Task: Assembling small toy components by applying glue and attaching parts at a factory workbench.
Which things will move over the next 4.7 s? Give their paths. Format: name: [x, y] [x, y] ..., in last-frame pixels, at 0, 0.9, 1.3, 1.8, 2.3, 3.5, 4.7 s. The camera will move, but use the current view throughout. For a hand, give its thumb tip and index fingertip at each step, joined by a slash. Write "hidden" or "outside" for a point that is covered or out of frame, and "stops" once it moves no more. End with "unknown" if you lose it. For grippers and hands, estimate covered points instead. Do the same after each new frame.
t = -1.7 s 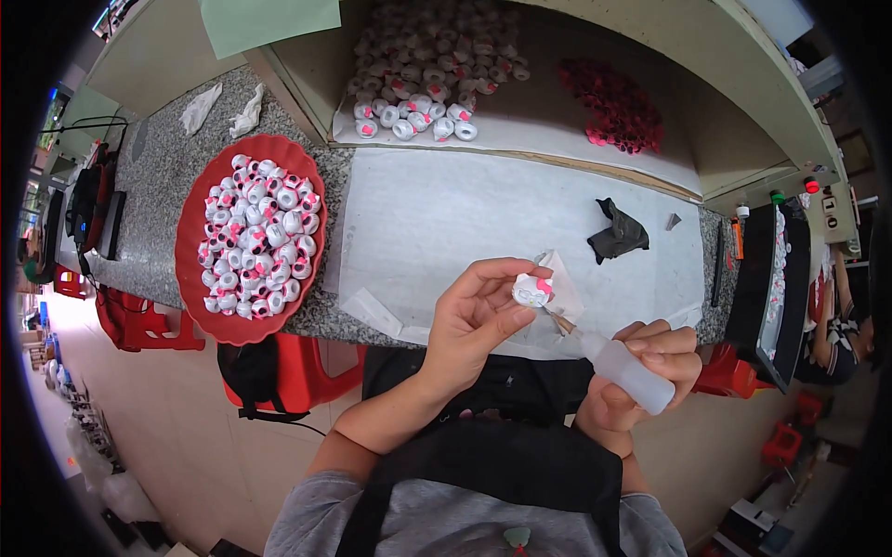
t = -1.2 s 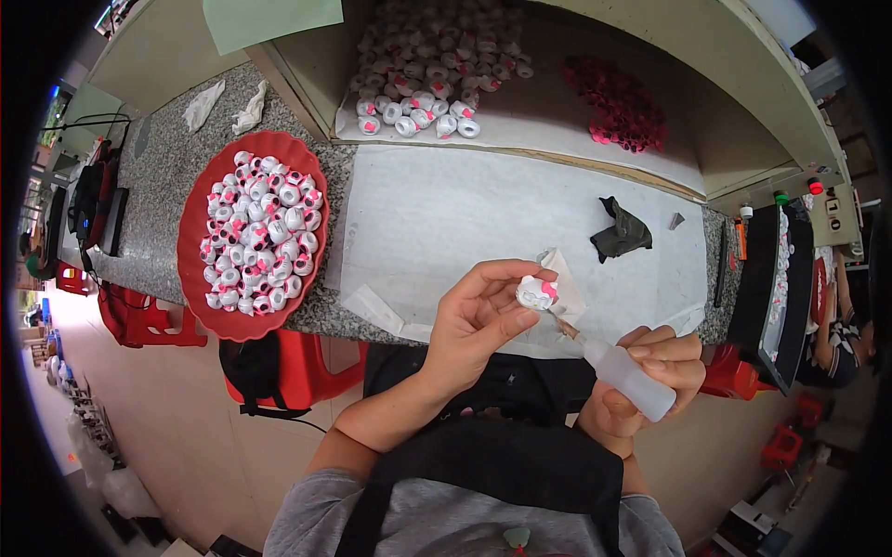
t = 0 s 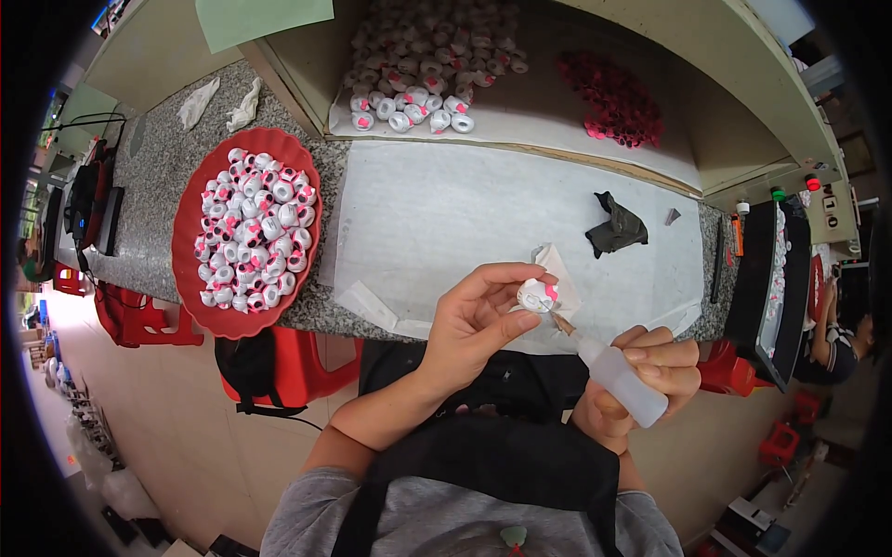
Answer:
translucent glue bottle: [623, 382] [617, 371] [627, 179] [591, 84] [598, 274] [585, 317] [585, 323]
white toy head: [537, 295] [526, 286] [436, 236] [455, 233] [478, 247] [523, 301] [535, 304]
small pink toy part: hidden hidden hidden hidden [547, 265] [526, 316] [532, 316]
left hand: [534, 320]/[536, 272] [525, 310]/[525, 266] [447, 258]/[428, 216] [463, 257]/[448, 216] [484, 270]/[474, 228] [515, 321]/[518, 285] [517, 325]/[527, 289]
right hand: [592, 400]/[647, 372] [582, 380]/[635, 356] [615, 183]/[621, 159] [588, 91]/[586, 77] [557, 271]/[557, 255] [534, 324]/[550, 277] [532, 322]/[536, 281]

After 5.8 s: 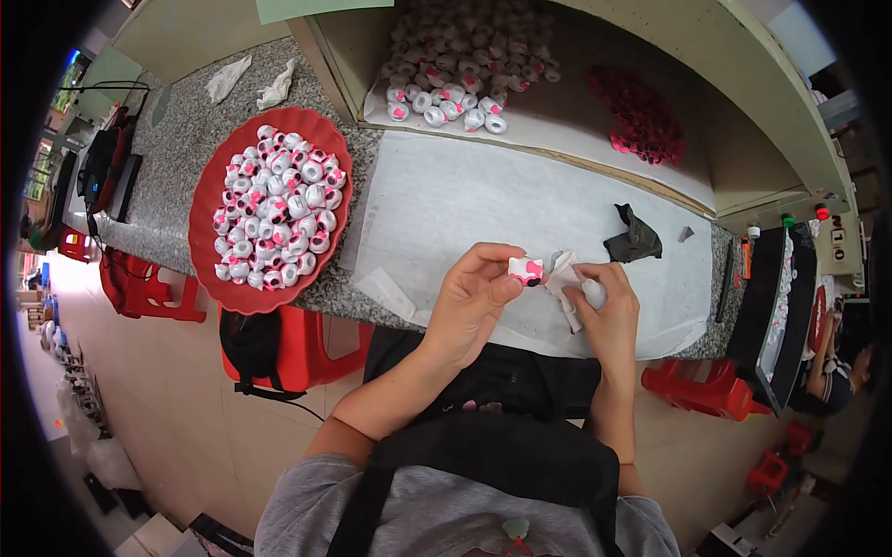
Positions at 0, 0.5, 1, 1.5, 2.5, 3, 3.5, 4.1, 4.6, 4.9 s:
translucent glue bottle: [594, 292] [583, 325] [593, 313] [589, 320] [645, 302] [681, 337] [621, 371] stops
white toy head: [525, 270] [533, 277] [547, 290] [421, 232] hidden hidden hidden hidden hidden hidden
white toy head: [495, 124] [495, 124] [495, 124] [495, 124] [527, 123] [545, 268] [537, 278] stops
small pink toy part: [531, 281] [539, 290] [546, 299] hidden hidden hidden hidden hidden hidden hidden
white wiping tissue: [564, 285] [545, 287] [589, 256] stops
left hand: [517, 283]/[518, 257] [527, 285]/[528, 262] [532, 306]/[537, 272] [419, 245]/[415, 215] [516, 132]/[531, 123] [540, 291]/[541, 247] [533, 301]/[531, 252] unknown
right hand: [583, 286]/[589, 272] [556, 296]/[561, 286] [547, 307]/[555, 270] [550, 300]/[556, 266] [636, 316]/[649, 280] [681, 349]/[697, 311] [583, 392]/[639, 355] [587, 392]/[642, 360] [589, 381]/[642, 359] [588, 382]/[640, 360]

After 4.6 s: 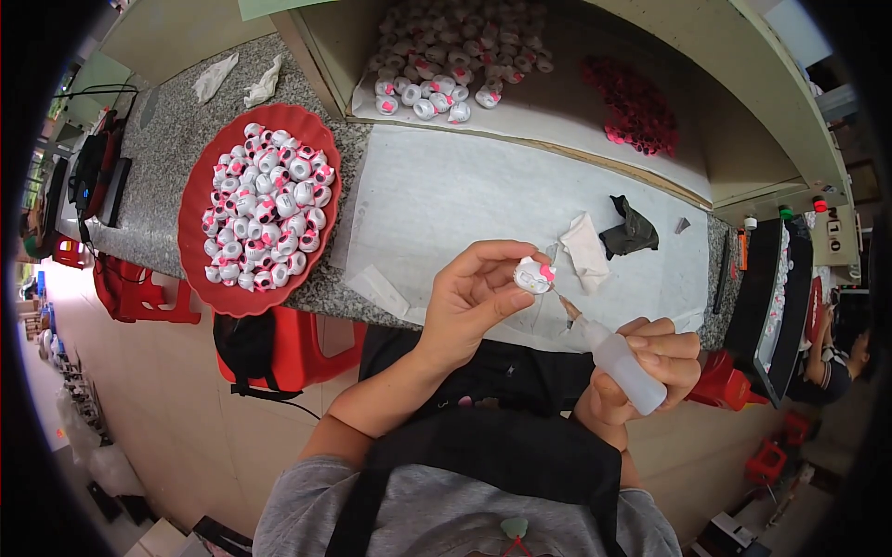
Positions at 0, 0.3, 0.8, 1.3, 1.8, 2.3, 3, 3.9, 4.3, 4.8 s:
translucent glue bottle: [624, 369] [620, 372] [619, 371] [612, 375] [630, 343] [641, 128] [652, 170] [609, 311] [593, 318] [603, 321]
white toy head: [534, 274] [538, 277] [538, 279] [539, 283] [524, 269] [469, 233] [499, 241] [552, 293] [554, 303] [558, 310]
small pink toy part: hidden hidden hidden hidden hidden hidden [607, 159] [548, 303] [548, 313] [555, 321]
left hand: [530, 299]/[528, 249] [534, 302]/[531, 253] [534, 304]/[533, 256] [536, 308]/[538, 267] [523, 296]/[521, 253] [469, 256]/[453, 213] [499, 265]/[488, 221] [544, 314]/[553, 278] [539, 318]/[551, 287] [544, 328]/[553, 300]
right hand: [589, 380]/[643, 357] [587, 381]/[641, 358] [587, 385]/[639, 358] [582, 384]/[632, 363] [595, 351]/[647, 335] [629, 135]/[636, 112] [621, 172]/[621, 165] [560, 311]/[572, 299] [541, 326]/[558, 283] [550, 328]/[566, 298]

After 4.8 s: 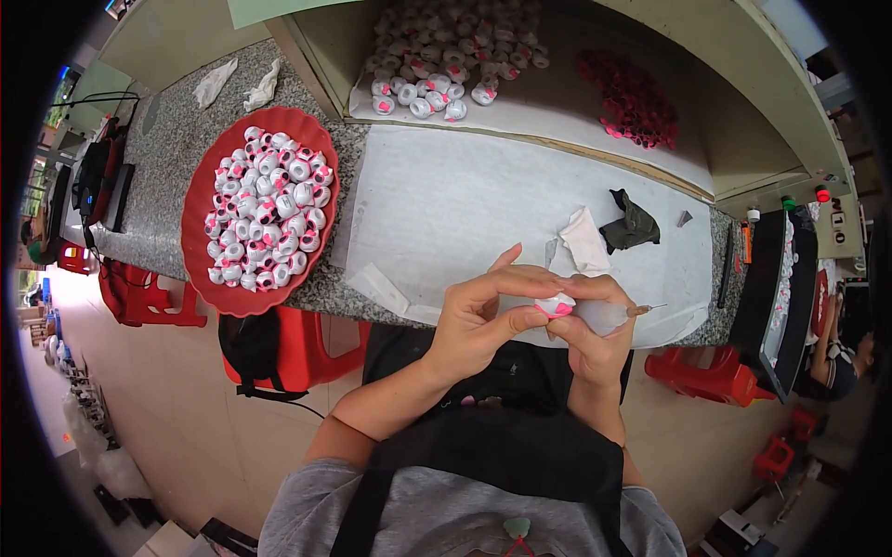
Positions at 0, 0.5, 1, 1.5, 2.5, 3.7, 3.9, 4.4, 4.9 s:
translucent glue bottle: [602, 315] [602, 309] [599, 308] [601, 306] [621, 300] [592, 322] [605, 315] [616, 285] [630, 296]
white toy head: [555, 304] [555, 292] [555, 291] [557, 292] [580, 293] [549, 309] [565, 298] hidden hidden
left hand: [542, 322]/[550, 294] [544, 313]/[552, 278] [541, 311]/[546, 278] [544, 310]/[553, 277] [554, 314]/[572, 291] [537, 322]/[545, 293] [548, 316]/[555, 281] [363, 200]/[346, 157] [549, 63]/[548, 56]
right hand: [548, 322]/[564, 292] [551, 310]/[561, 272] [556, 308]/[561, 270] [559, 307]/[564, 270] [585, 297]/[591, 262] [547, 323]/[556, 293] [564, 310]/[575, 276] [611, 294]/[626, 247] [630, 306]/[633, 277]

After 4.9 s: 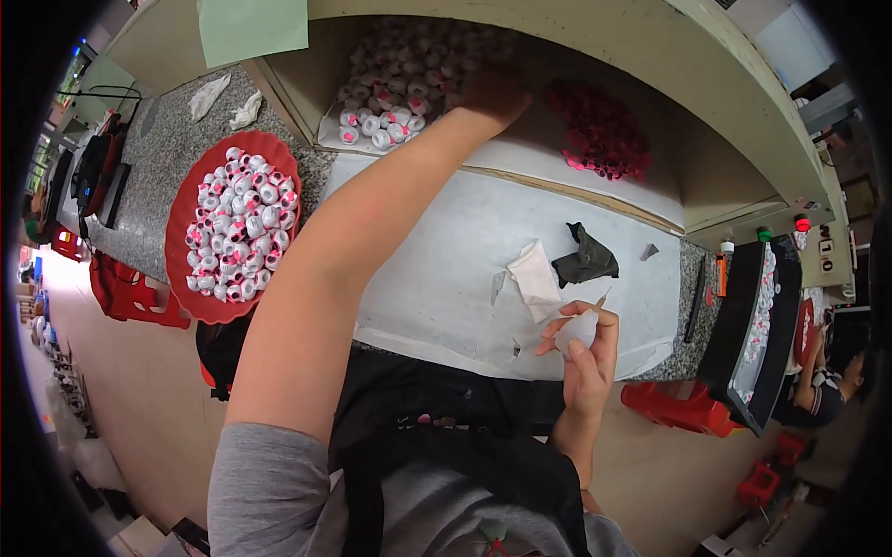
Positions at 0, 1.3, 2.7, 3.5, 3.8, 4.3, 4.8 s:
translucent glue bottle: [577, 330] [562, 412] [554, 421] [558, 425] [555, 423] [553, 416] [612, 226]
white toy head: hidden [477, 313] hidden [487, 330] [486, 330] [485, 324] [407, 261]
left hand: [520, 93]/[520, 86] [472, 336]/[469, 290] unknown
right hand: [576, 340]/[583, 311] [526, 440]/[592, 400] [507, 440]/[578, 413] [517, 440]/[582, 420] [512, 434]/[578, 416] [508, 420]/[572, 406] [596, 238]/[607, 208]

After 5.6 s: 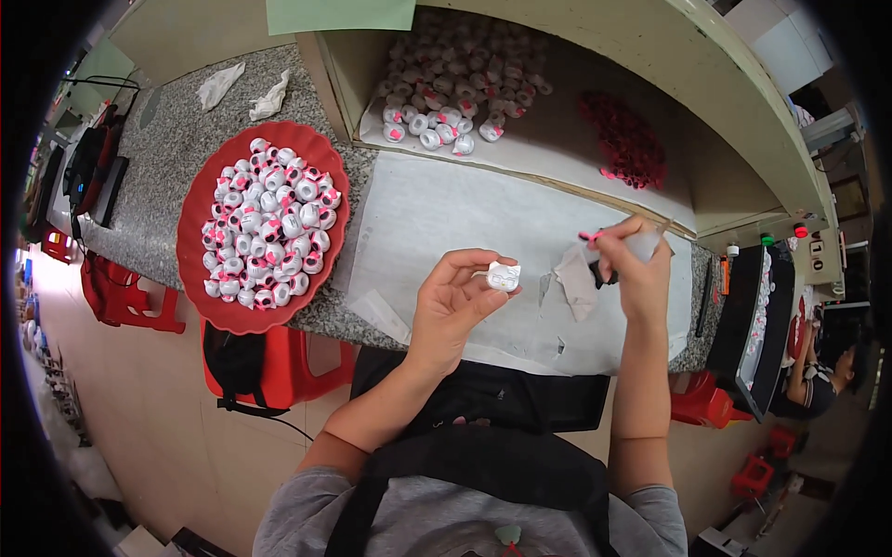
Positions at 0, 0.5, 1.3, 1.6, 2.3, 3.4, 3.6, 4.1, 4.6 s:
translucent glue bottle: [638, 246] [607, 330] [583, 342] [592, 346] [599, 354] [591, 345] [588, 338] [591, 338] [604, 357]
white toy head: [503, 276] [541, 309] [546, 323] [551, 332] [557, 345] [552, 331] [549, 325] [550, 328] [566, 346]
small pink toy part: [588, 237] [550, 330] [542, 335] [548, 342] [555, 355] [548, 341] [545, 334] [547, 337] [562, 358]
left hand: [503, 298]/[494, 255] [537, 328]/[538, 290] [533, 343]/[543, 308] [537, 351]/[550, 316] [546, 357]/[552, 334] [539, 347]/[550, 316] [537, 345]/[546, 315] [539, 343]/[548, 315] [553, 364]/[562, 339]
right hand: [606, 233]/[610, 237] [564, 332]/[574, 324] [541, 348]/[556, 301] [544, 354]/[553, 308] [555, 360]/[560, 328] [553, 345]/[552, 313] [550, 339]/[548, 308] [555, 341]/[551, 308] [565, 363]/[570, 326]

